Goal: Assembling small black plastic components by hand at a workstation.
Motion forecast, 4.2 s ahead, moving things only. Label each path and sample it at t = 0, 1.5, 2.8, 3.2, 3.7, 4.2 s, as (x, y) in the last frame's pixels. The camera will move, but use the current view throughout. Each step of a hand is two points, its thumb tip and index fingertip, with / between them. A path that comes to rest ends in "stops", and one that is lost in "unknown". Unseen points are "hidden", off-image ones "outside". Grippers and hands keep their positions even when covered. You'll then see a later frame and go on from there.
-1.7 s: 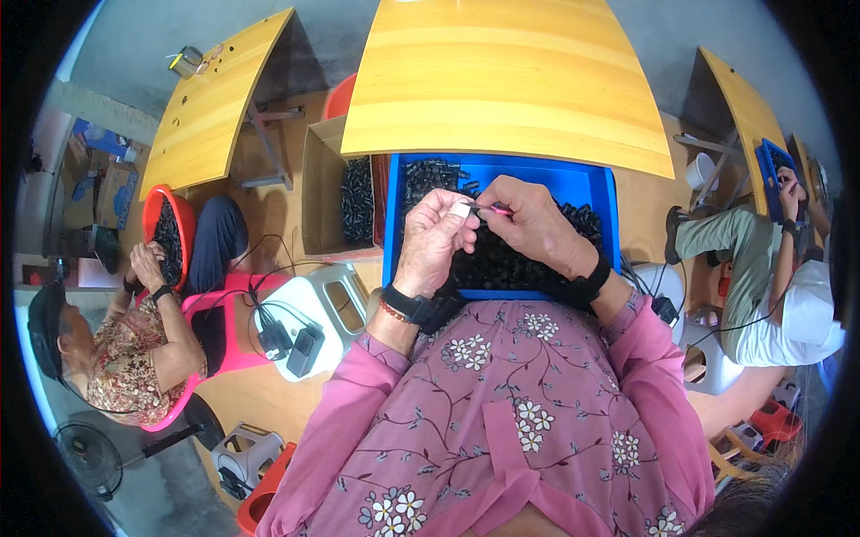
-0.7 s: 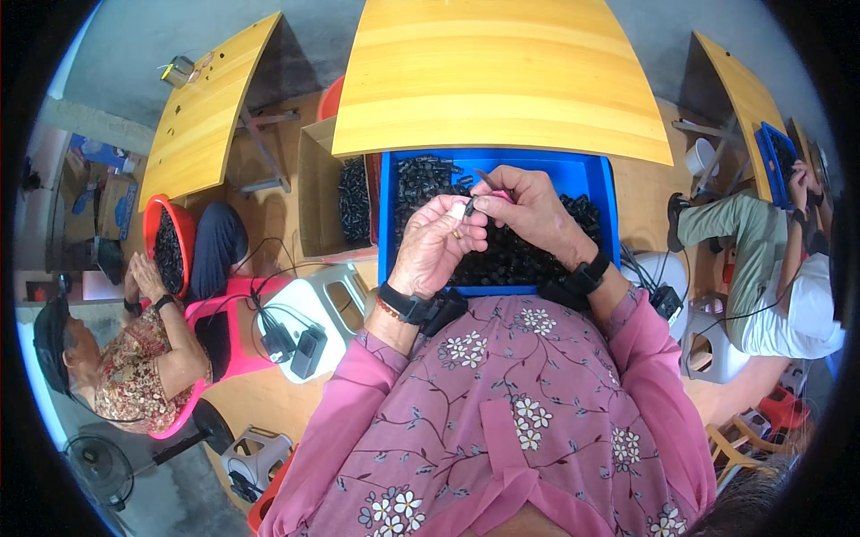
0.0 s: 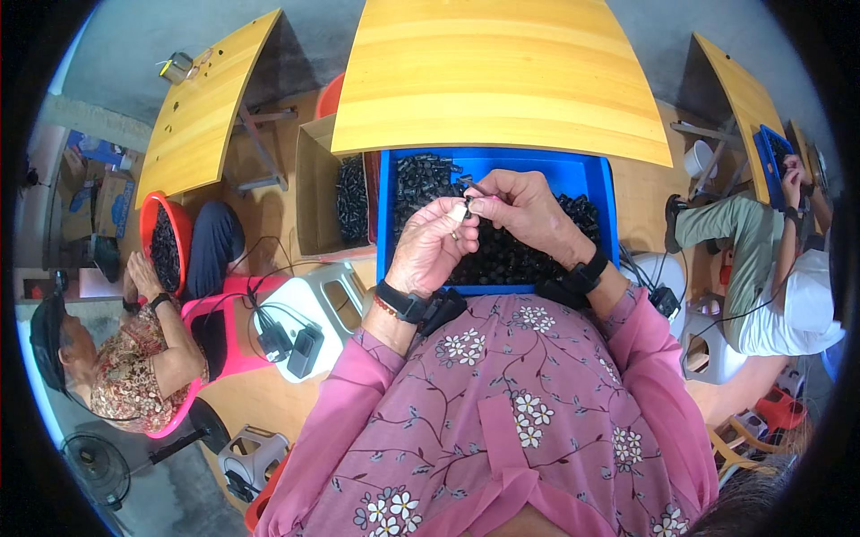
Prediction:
small knife with pink handle: (480, 191) (462, 213) (469, 203) (481, 189) (470, 182) (487, 165)
small black plastic component: (468, 205) (454, 201) (456, 208) (454, 204) (456, 208) (407, 186)
left hand: (456, 208)/(464, 206) (447, 208)/(450, 201) (445, 207)/(450, 206) (443, 205)/(452, 203) (445, 205)/(450, 207) (395, 188)/(400, 184)
right hand: (475, 204)/(473, 200) (476, 221)/(466, 206) (482, 207)/(477, 196) (482, 202)/(477, 188) (464, 197)/(458, 198) (484, 180)/(487, 181)

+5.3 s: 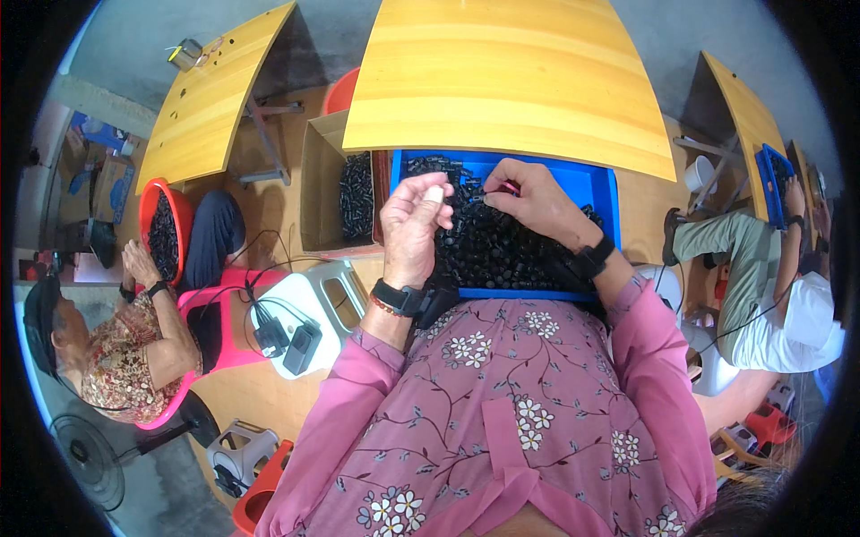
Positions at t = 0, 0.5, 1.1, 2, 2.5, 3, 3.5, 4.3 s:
small knife with pink handle: (503, 187) (501, 201) (500, 196) (496, 205) (481, 207) (472, 214) (479, 202) (473, 215)
small black plastic component: (481, 196) (483, 209) (481, 212) (483, 213) (467, 208) stops
left hand: (430, 186)/(437, 177) (468, 208)/(471, 207) (468, 208)/(472, 208) (472, 213)/(476, 215) (458, 207)/(464, 206) stops
right hand: (491, 200)/(494, 192) (492, 212)/(492, 200) (494, 208)/(488, 202) (490, 215)/(485, 209) (490, 213)/(485, 204) (486, 220)/(482, 209) (491, 212)/(486, 201) (486, 219)/(480, 209)

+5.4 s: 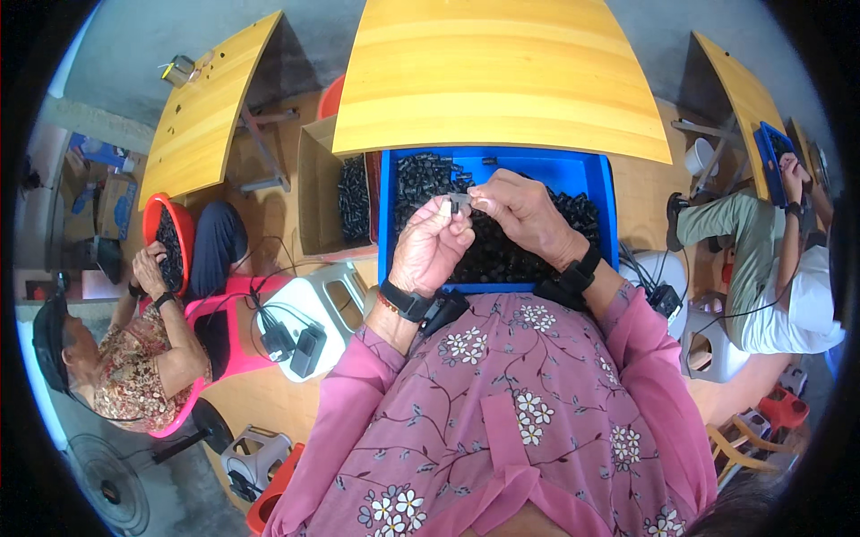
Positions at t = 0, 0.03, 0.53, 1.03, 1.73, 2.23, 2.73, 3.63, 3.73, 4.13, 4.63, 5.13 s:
small knife with pink handle: (468, 199) (468, 200) (461, 207) (473, 196) (491, 171) (465, 173) (469, 163) (472, 178) (471, 185) (476, 186) (480, 185) (483, 179)
small black plastic component: (454, 205) (455, 206) (453, 198) (458, 203) (423, 187) hidden hidden hidden hidden hidden hidden hidden
left hand: (442, 203)/(453, 204) (442, 203)/(454, 204) (445, 206)/(447, 201) (447, 203)/(455, 203) (412, 189)/(420, 185) (332, 190)/(314, 194) (368, 184)/(369, 173) (452, 198)/(456, 189) (452, 199)/(455, 194) (448, 198)/(457, 202) (452, 203)/(457, 204) (459, 205)/(467, 205)
right hand: (482, 205)/(477, 197) (483, 205)/(479, 196) (477, 211)/(469, 202) (470, 209)/(467, 192) (488, 181)/(487, 177) (475, 179)/(474, 173) (475, 174)/(473, 168) (472, 195)/(478, 189) (470, 200)/(475, 197) (471, 201)/(472, 205) (472, 200)/(469, 195) (479, 195)/(473, 194)

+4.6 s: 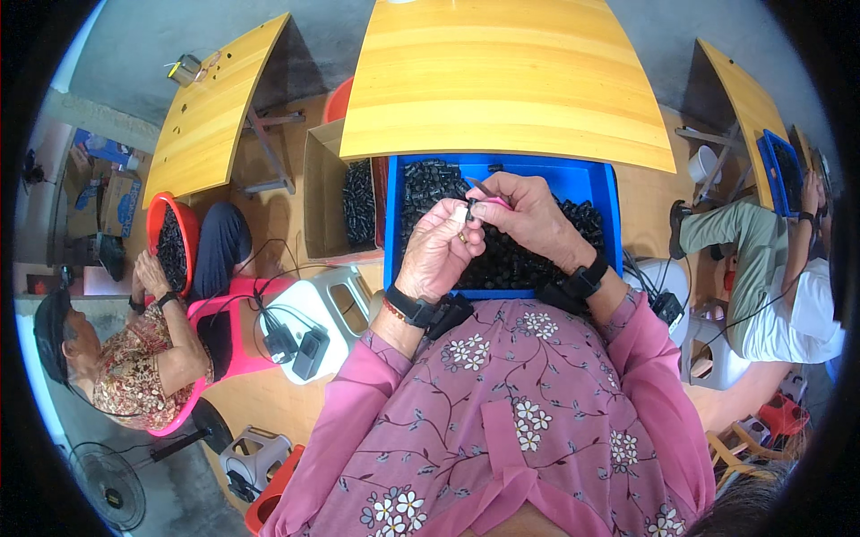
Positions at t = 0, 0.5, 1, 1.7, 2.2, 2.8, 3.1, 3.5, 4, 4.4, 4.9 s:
small knife with pink handle: (486, 192) (489, 185) (490, 193) (469, 214) (473, 206) (471, 212) (473, 205) (468, 214) (511, 180) (503, 183) (490, 188)
small black plastic component: (470, 211) (473, 209) (470, 211) (460, 203) (463, 211) (461, 204) (462, 211) (461, 203) (398, 189) (332, 199) hidden
small black plastic component: (496, 166) (496, 166) (496, 166) (496, 166) (496, 166) (496, 166) (496, 166) (496, 166) (496, 166) (487, 179) (475, 197)
left hand: (459, 209)/(463, 210) (465, 211)/(472, 211) (459, 214)/(468, 211) (453, 210)/(459, 205) (456, 214)/(461, 208) (453, 212)/(459, 209) (454, 211)/(459, 210) (453, 210)/(457, 211) (387, 191)/(391, 191) (333, 202)/(334, 196) (406, 182)/(428, 185)
right hand: (478, 206)/(475, 201) (485, 201)/(479, 201) (481, 209)/(477, 200) (480, 222)/(473, 205) (486, 214)/(477, 196) (486, 216)/(475, 198) (486, 214)/(478, 201) (482, 219)/(475, 210) (516, 187)/(513, 168) (507, 178)/(505, 173) (489, 198)/(491, 189)

